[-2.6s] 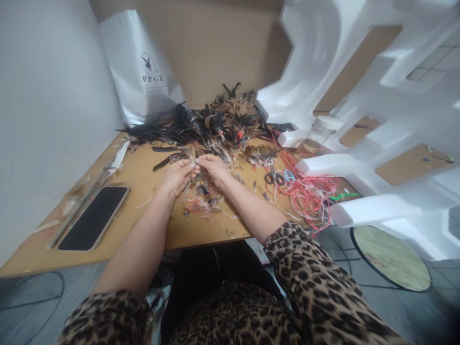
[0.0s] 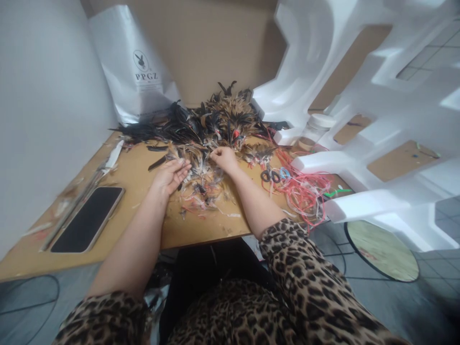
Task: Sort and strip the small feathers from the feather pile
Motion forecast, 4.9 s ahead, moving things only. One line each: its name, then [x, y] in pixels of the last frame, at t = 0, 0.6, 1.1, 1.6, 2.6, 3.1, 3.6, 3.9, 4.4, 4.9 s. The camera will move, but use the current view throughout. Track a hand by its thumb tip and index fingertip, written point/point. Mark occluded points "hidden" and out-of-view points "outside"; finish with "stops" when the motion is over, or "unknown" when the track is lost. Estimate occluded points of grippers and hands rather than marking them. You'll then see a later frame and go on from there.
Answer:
small bunch of brown and grey feathers: [175, 155] [175, 154] [177, 155] [179, 155] [183, 156] [187, 153] [189, 156] [189, 156] [187, 155] [175, 155]
left hand: [185, 161]/[182, 162] [183, 162]/[181, 162] [185, 163]/[183, 163] [189, 164]/[187, 165] [191, 163]/[187, 165] [194, 166]/[188, 166] [194, 168]/[193, 168] [194, 167]/[193, 167] [192, 164]/[190, 165] [182, 162]/[181, 161]
right hand: [212, 155]/[211, 158] [208, 167]/[208, 169] [207, 165]/[208, 166] [205, 155]/[207, 157] [194, 160]/[198, 161] [194, 162]/[201, 162] [193, 157]/[199, 161] [192, 158]/[196, 161] [192, 160]/[199, 164] [194, 156]/[199, 161]

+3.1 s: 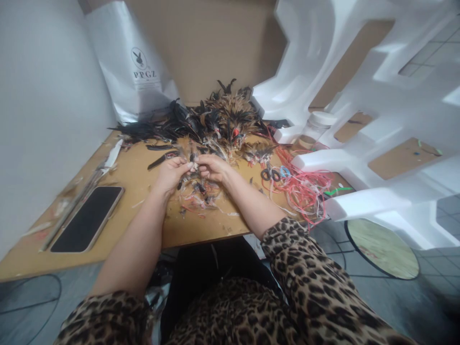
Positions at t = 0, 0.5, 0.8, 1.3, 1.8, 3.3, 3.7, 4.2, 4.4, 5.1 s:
small bunch of brown and grey feathers: [187, 152] [188, 155] [189, 155] [187, 154] [175, 154] [188, 154] stops
left hand: [194, 165]/[188, 165] [193, 167]/[193, 167] [193, 167]/[193, 166] [191, 164]/[190, 164] [181, 161]/[181, 160] [194, 166]/[192, 165] [192, 164]/[189, 164] stops
right hand: [194, 161]/[200, 161] [192, 156]/[198, 160] [191, 157]/[196, 160] [192, 159]/[198, 163] [194, 155]/[199, 160] [191, 160]/[198, 163] [192, 158]/[194, 159] [194, 153]/[197, 154] [195, 151]/[198, 154] [191, 156]/[194, 158]

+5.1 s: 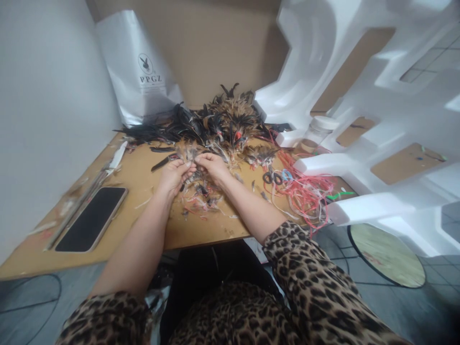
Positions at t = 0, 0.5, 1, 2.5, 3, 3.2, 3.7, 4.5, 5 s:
small bunch of brown and grey feathers: [189, 154] [189, 155] [190, 155] [186, 155] [180, 152] [179, 152] [182, 154] [187, 157] [190, 156]
right hand: [195, 159]/[197, 160] [195, 159]/[200, 162] [194, 158]/[198, 159] [192, 166]/[192, 160] [213, 157]/[212, 159] [209, 163]/[208, 164] [206, 169]/[206, 170] [197, 161]/[199, 164] [197, 162]/[199, 163]

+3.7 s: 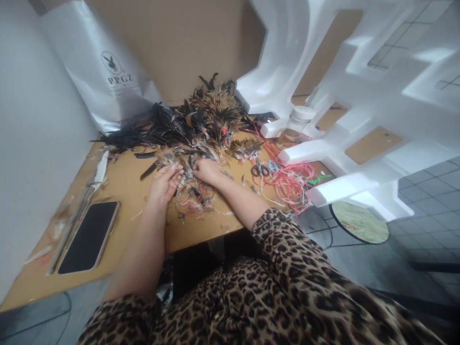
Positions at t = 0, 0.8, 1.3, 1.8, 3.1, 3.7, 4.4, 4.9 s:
small bunch of brown and grey feathers: [169, 160] [175, 162] [178, 161] [178, 159] [169, 159] [170, 160] [177, 161] [179, 161]
left hand: [177, 167]/[175, 167] [183, 170]/[183, 170] [187, 172]/[187, 172] [185, 170]/[186, 171] [178, 167]/[179, 168] [180, 167]/[180, 169] [183, 170]/[184, 171] [186, 171]/[185, 173]
right hand: [195, 171]/[196, 172] [185, 166]/[188, 167] [186, 167]/[188, 167] [187, 162]/[188, 163] [194, 169]/[194, 170] [191, 163]/[194, 164] [184, 166]/[188, 167] [184, 165]/[189, 167]

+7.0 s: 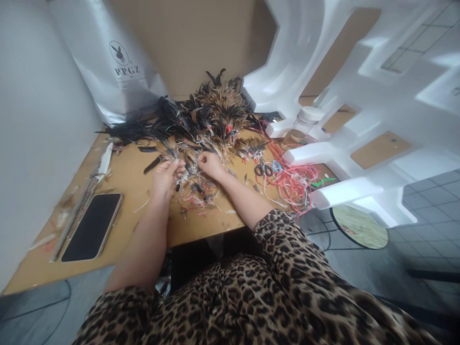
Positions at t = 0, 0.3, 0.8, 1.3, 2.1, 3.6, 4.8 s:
right hand: [200, 163]/[198, 163] [201, 166]/[199, 165] [202, 162]/[199, 158] [202, 164]/[202, 165] [197, 164]/[197, 163] [187, 161]/[189, 162] [196, 153]/[197, 156]

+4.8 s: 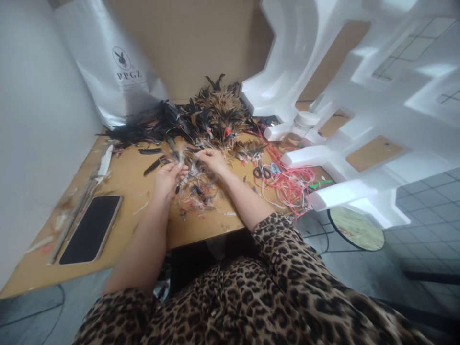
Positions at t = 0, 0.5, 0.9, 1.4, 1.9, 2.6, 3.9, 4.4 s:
right hand: [196, 156]/[197, 158] [193, 166]/[197, 170] [200, 166]/[196, 164] [205, 160]/[197, 160] [199, 168]/[201, 170] [200, 165]/[202, 164] [189, 163]/[189, 161] [189, 164]/[189, 162]

